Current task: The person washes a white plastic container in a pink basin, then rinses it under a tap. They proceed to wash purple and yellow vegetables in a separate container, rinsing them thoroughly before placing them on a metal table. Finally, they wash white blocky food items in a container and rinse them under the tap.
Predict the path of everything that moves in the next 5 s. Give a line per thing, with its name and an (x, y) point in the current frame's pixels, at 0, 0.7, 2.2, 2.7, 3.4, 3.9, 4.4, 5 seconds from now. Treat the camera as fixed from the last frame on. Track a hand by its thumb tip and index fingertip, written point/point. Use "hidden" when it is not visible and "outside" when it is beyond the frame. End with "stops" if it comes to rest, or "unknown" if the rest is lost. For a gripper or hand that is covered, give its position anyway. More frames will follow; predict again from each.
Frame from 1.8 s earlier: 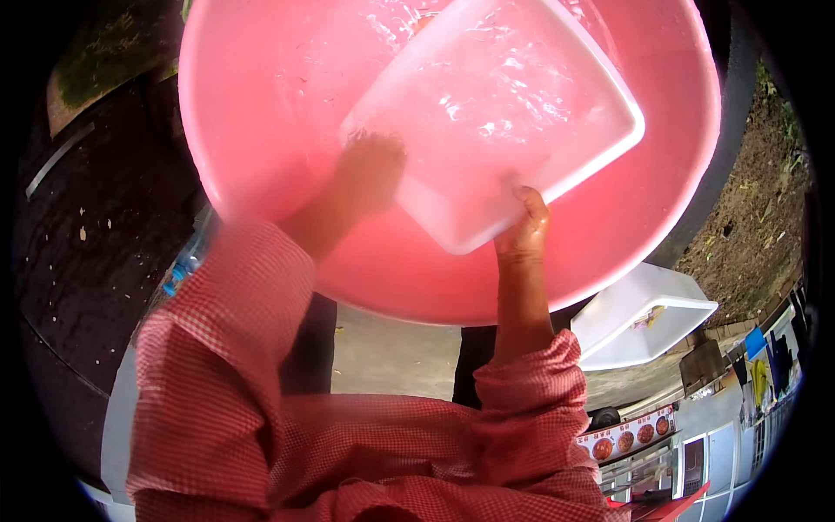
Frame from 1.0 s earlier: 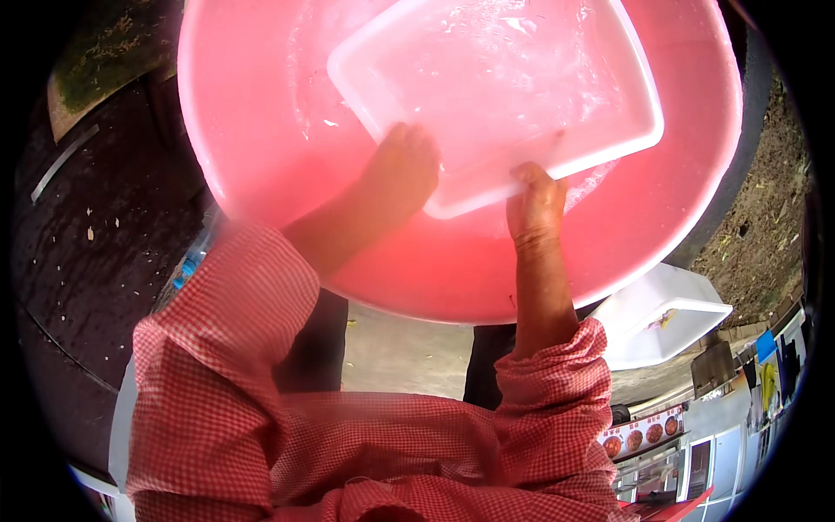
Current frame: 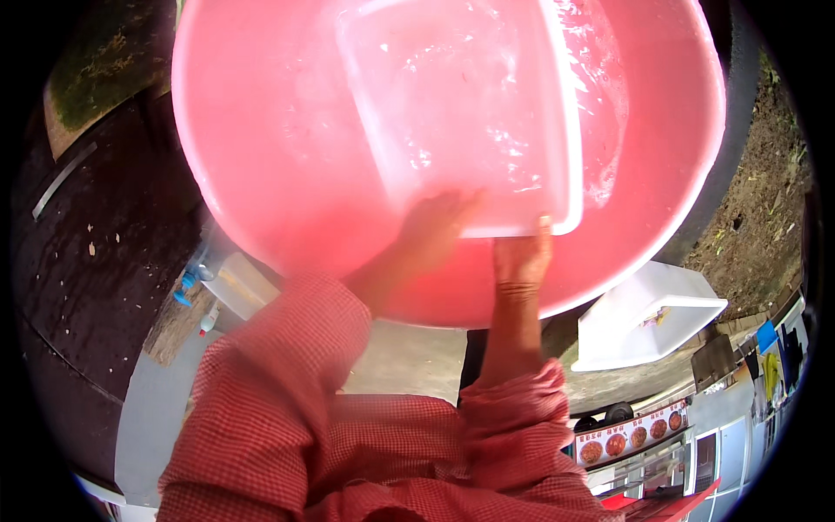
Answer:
translucent white plastic container: (463, 111) (454, 116) (417, 152) (418, 120) (447, 137) (471, 151) (501, 142) (503, 131)
left hand: (452, 227)/(481, 196) (420, 188)/(414, 185) (452, 171)/(465, 143) (463, 191)/(473, 152) (406, 146)/(407, 88) (470, 90)/(463, 27) (349, 91)/(367, 87) (476, 228)/(480, 174)
right hand: (533, 209)/(536, 190) (504, 208)/(531, 170) (500, 215)/(499, 187) (502, 187)/(509, 159) (479, 221)/(490, 218) (527, 251)/(506, 268) (537, 207)/(547, 154) (536, 70)/(526, 71)

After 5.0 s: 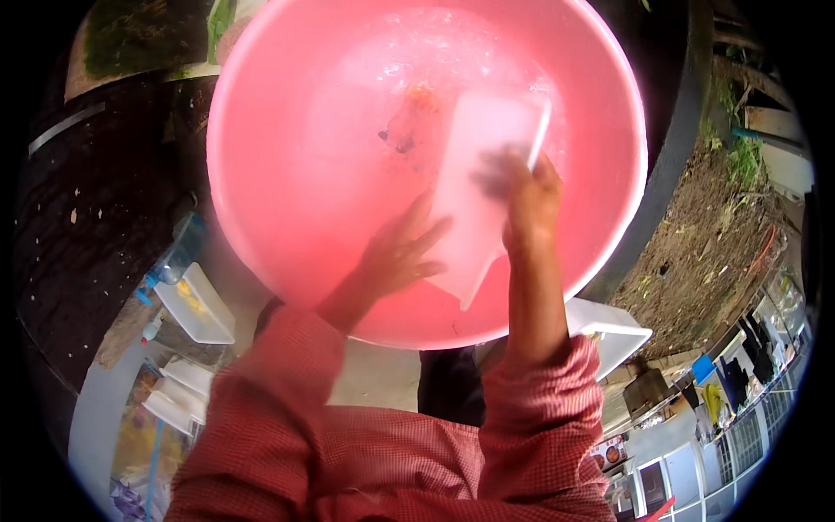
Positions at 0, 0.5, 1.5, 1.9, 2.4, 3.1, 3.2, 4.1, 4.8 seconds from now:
translucent white plastic container: (478, 189) (519, 173) (534, 210) (520, 227) (507, 212) (531, 201) (538, 200) (530, 168) (516, 200)
left hand: (439, 263)/(449, 220) (344, 122)/(349, 121) (522, 245)/(538, 188) (500, 203)/(514, 159) (400, 151)/(418, 146) (508, 180)/(485, 140) (513, 247)/(499, 197) (524, 208)/(539, 192) (451, 117)/(463, 81)
right hand: (510, 149)/(501, 147) (559, 257)/(563, 230) (528, 302)/(536, 283) (550, 330)/(554, 318) (530, 329)/(539, 301) (533, 273)/(523, 268) (543, 255)/(540, 252) (543, 255)/(536, 276) (532, 306)/(541, 314)

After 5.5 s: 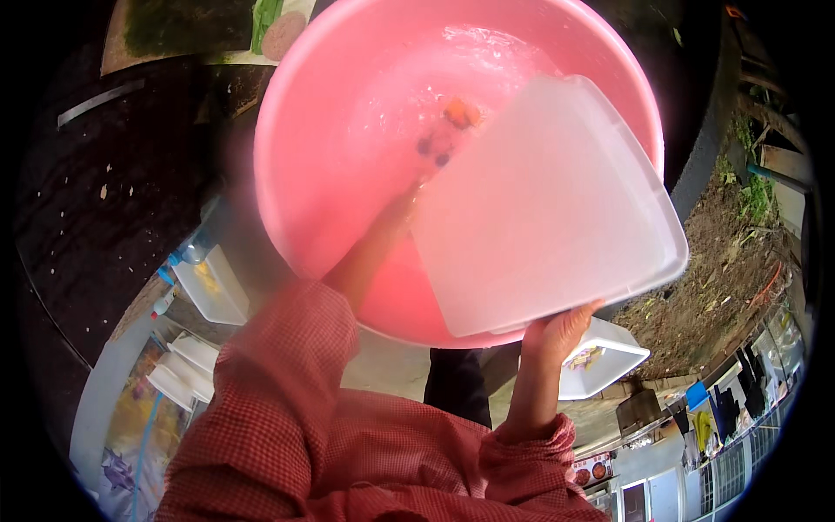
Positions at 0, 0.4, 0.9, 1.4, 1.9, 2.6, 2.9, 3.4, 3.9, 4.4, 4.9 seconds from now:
translucent white plastic container: (545, 209) (471, 189) (443, 161) (433, 182) (529, 272) hidden hidden hidden hidden hidden hidden
left hand: (414, 173)/(426, 169) (421, 224)/(401, 188) (395, 173)/(386, 172) (370, 202)/(367, 202) (422, 276)/(421, 270) outside unknown
right hand: (600, 296)/(581, 270) (491, 210)/(497, 219) (417, 270)/(422, 243) (473, 272)/(490, 267) (511, 374)/(566, 335) unknown

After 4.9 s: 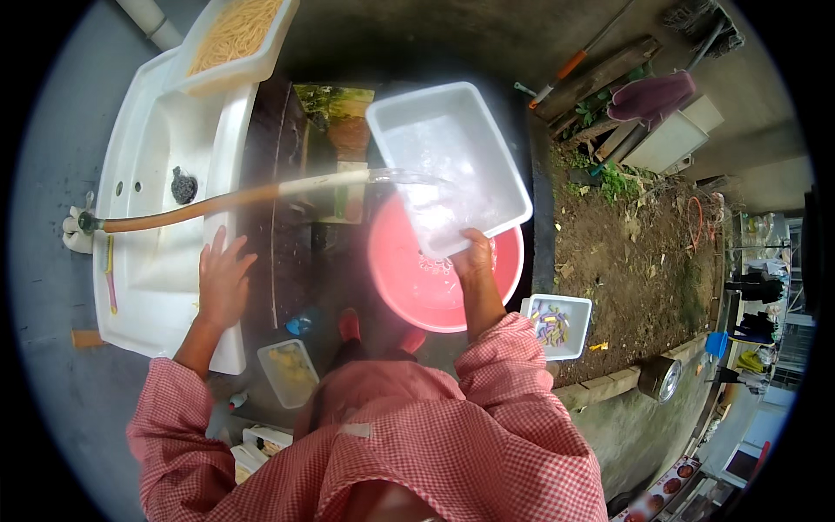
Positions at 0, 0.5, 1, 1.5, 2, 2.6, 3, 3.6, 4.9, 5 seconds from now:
translucent white plastic container: (449, 167) (453, 144) (471, 166) (457, 163) (469, 160) (477, 214) (456, 193) (435, 200) (453, 206) (456, 205)
right hand: (463, 230)/(462, 214) (469, 208)/(479, 188) (491, 222)/(503, 201) (479, 223)/(481, 205) (489, 221)/(501, 200) (497, 252)/(517, 235) (471, 222)/(472, 186) (468, 241)/(472, 196) (463, 263)/(453, 249) (465, 268)/(457, 253)

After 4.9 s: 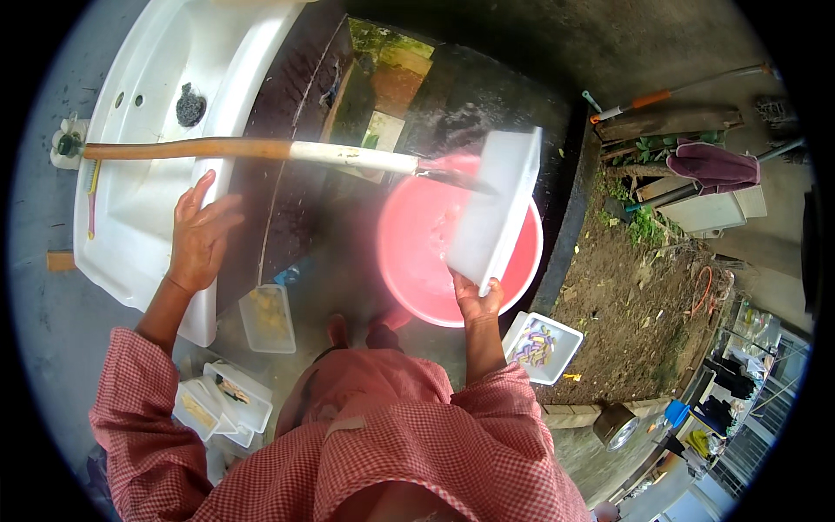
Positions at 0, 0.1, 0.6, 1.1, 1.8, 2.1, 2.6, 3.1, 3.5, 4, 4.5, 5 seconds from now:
translucent white plastic container: (496, 209) (498, 208) (501, 227) (476, 190) (523, 260) (519, 308) (463, 312) (439, 299) (476, 301) (528, 308) (525, 328) (521, 309)
white plastic tub: (541, 347) (541, 347) (541, 347) (541, 347) (541, 347) (541, 347) (541, 347) (541, 347) (557, 365) (599, 390) (578, 390) (586, 394)
purple and yellow vegetable pieces: (534, 347) (534, 347) (534, 347) (534, 347) (534, 347) (534, 347) (534, 347) (534, 347) (549, 363) (606, 384) (560, 368) (524, 321)
left hand: (215, 230)/(233, 221) (214, 230)/(233, 221) (212, 231)/(231, 222) (213, 232)/(231, 222) (217, 224)/(232, 213) (219, 221)/(233, 207) (433, 333)/(425, 308) (413, 317)/(416, 297) (446, 321)/(452, 295) (497, 320)/(515, 292) (498, 341)/(511, 312) (481, 319)/(494, 295)
right hand: (486, 275)/(479, 254) (485, 280)/(481, 258) (533, 265)/(547, 248) (517, 215)/(516, 193) (544, 303)/(563, 289) (518, 336)/(550, 336) (454, 356)/(461, 350) (508, 349)/(504, 342) (514, 394)/(515, 391) (597, 397)/(613, 390) (593, 391)/(616, 377) (600, 406)/(628, 393)

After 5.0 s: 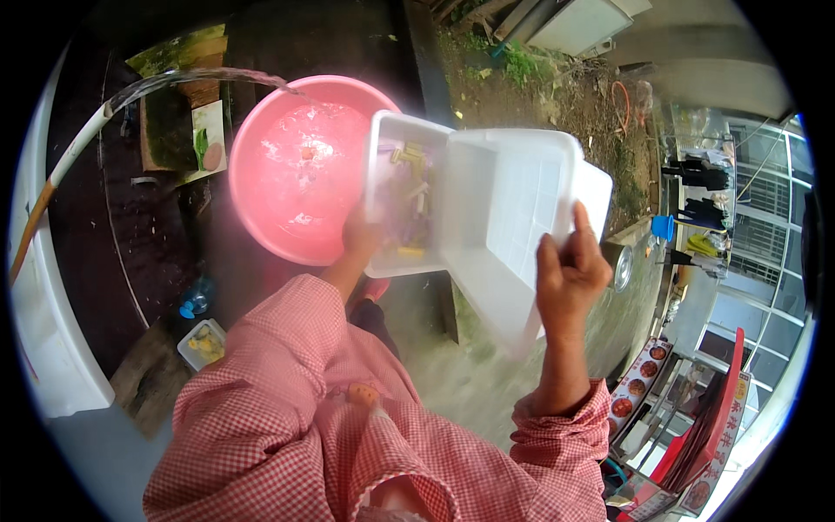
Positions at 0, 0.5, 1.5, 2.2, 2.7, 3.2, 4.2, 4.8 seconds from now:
translucent white plastic container: (407, 193) (302, 172) (295, 146) (276, 104) (293, 94) (287, 94) (267, 134) (267, 126)
white plastic tub: (519, 235) (500, 260) (471, 246) stops
purple and yellow vegetable pieces: (402, 198) (319, 181) (323, 145) (252, 108) (255, 87) (261, 97) (227, 143) (222, 121)
left hand: (370, 227)/(370, 195) (275, 214)/(263, 192) (273, 203)/(257, 182) (242, 177)/(232, 149) (248, 165)/(237, 132) (212, 199)/(209, 177) unknown
right hand: (549, 242)/(576, 202) (538, 299)/(551, 297) (434, 252)/(426, 251) (310, 184)/(313, 159) (326, 178)/(326, 148) (336, 170)/(335, 143) (298, 215)/(304, 184) (303, 211)/(312, 174)

